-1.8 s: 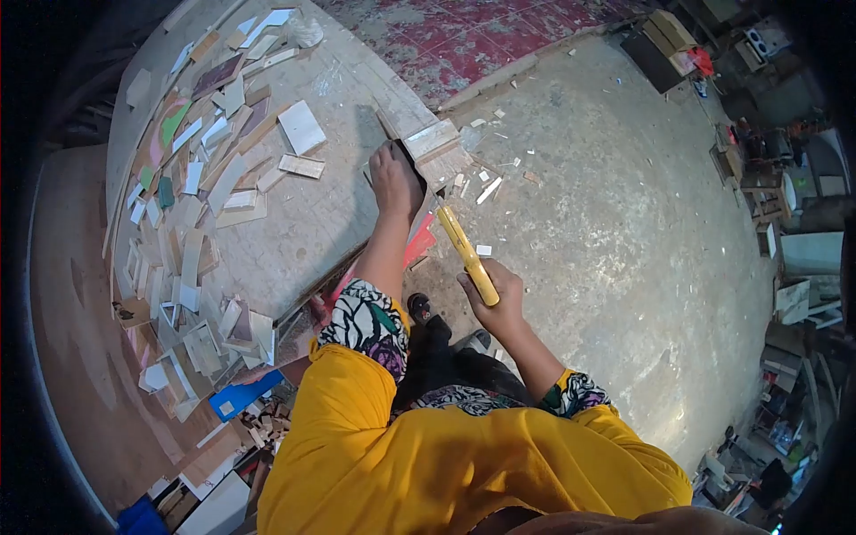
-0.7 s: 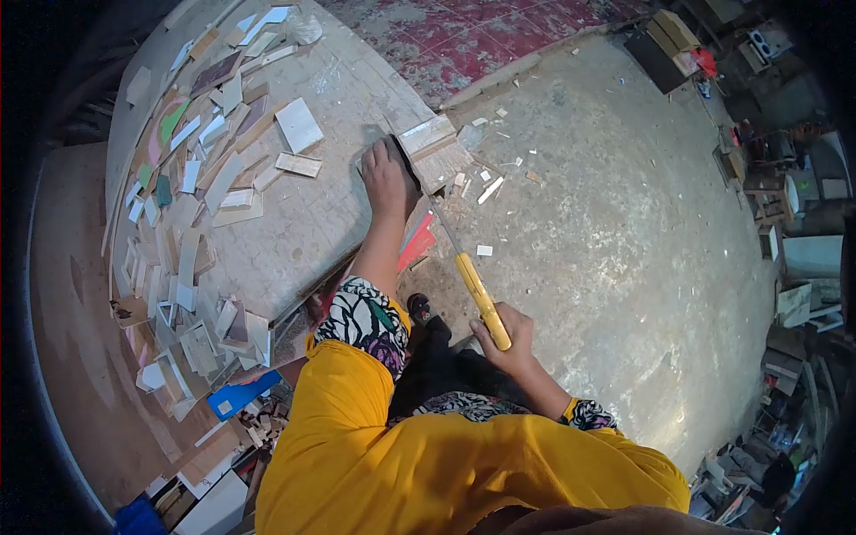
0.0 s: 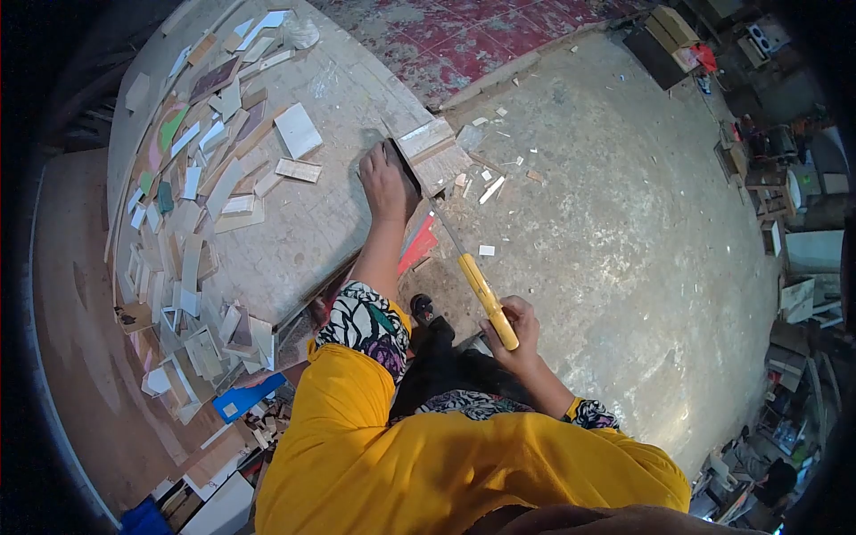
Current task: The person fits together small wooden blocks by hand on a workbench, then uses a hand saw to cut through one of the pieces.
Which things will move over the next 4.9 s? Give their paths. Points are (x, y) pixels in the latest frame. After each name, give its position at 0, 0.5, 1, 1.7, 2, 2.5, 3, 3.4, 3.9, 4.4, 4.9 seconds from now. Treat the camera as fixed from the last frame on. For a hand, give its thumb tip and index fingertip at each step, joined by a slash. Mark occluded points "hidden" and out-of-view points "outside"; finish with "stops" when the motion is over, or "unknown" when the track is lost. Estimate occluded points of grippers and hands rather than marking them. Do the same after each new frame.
hand saw with yellow handle: (457, 247) (447, 222) (450, 226) (428, 193) (461, 255) (443, 229) (458, 247) (437, 222) (447, 232) (433, 187) (498, 262)
pale wooden block: (419, 147) (419, 147) (421, 149) (419, 145) (424, 150) (424, 149) (427, 152) (428, 153) (434, 155) (439, 156) (406, 148)
left hand: (393, 160)/(385, 145) (398, 166)/(391, 145) (402, 166)/(391, 143) (409, 170)/(394, 147) (400, 167)/(390, 147) (404, 168)/(395, 146) (406, 170)/(398, 148) (407, 173)/(399, 150) (414, 175)/(404, 153) (414, 178)/(409, 154) (404, 173)/(388, 154)
right hand: (484, 318)/(499, 303) (468, 306)/(468, 285) (473, 305)/(477, 283) (447, 266)/(448, 243) (483, 328)/(484, 313) (461, 317)/(460, 290) (477, 322)/(479, 303) (455, 291)/(457, 273) (460, 302)/(463, 279) (451, 266)/(454, 242) (526, 350)/(533, 332)

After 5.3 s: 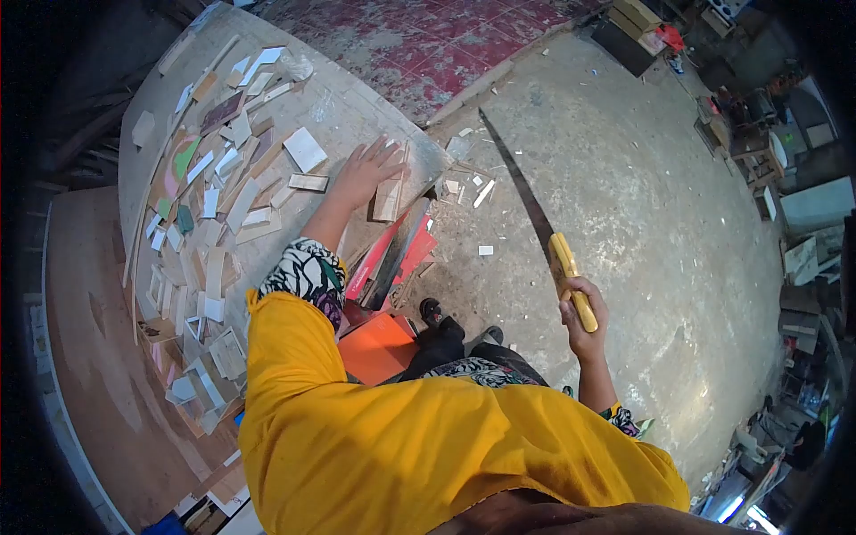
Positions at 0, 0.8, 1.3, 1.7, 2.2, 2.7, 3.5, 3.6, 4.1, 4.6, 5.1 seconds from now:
hand saw with yellow handle: (546, 231) (443, 239) (443, 241) (447, 240) (448, 226) (439, 227) (433, 219) (423, 206) (428, 212) (443, 237) (440, 221)
pale wooden block: (389, 190) (406, 163) (408, 163) (409, 164) (408, 163) (408, 164) (414, 167) (405, 159) stops
left hand: (376, 168)/(399, 154) (394, 180)/(383, 165) (383, 181)/(379, 169) (384, 180)/(378, 170) (397, 179)/(384, 162) (391, 179)/(383, 162) (397, 181)/(388, 164) (394, 178)/(382, 163) (397, 177)/(388, 160) stops
right hand: (563, 302)/(570, 284) (475, 312)/(471, 293) (481, 323)/(467, 300) (481, 315)/(473, 294) (481, 287)/(479, 268) (469, 293)/(466, 274) (458, 283)/(456, 263) (441, 267)/(439, 247) (452, 274)/(451, 253) (468, 298)/(465, 280) (467, 283)/(465, 265)

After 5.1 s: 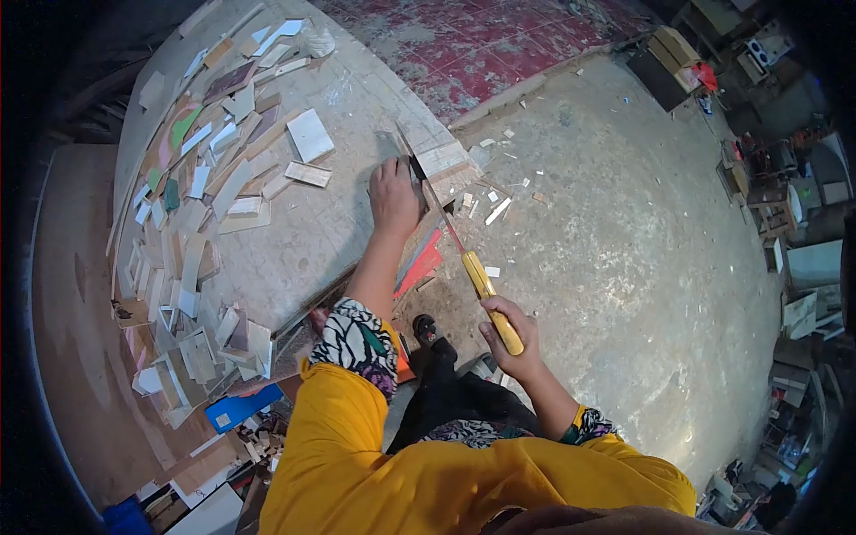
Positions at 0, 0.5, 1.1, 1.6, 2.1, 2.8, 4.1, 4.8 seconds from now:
hand saw with yellow handle: (461, 246) (442, 200) (436, 203) (443, 209) (456, 198) (443, 225) (453, 228) (463, 233)
right hand: (483, 325)/(485, 305) (462, 269)/(463, 244) (453, 272)/(455, 248) (455, 283)/(459, 259) (476, 272)/(480, 247) (464, 302)/(462, 278) (471, 305)/(472, 280) (486, 306)/(486, 282)

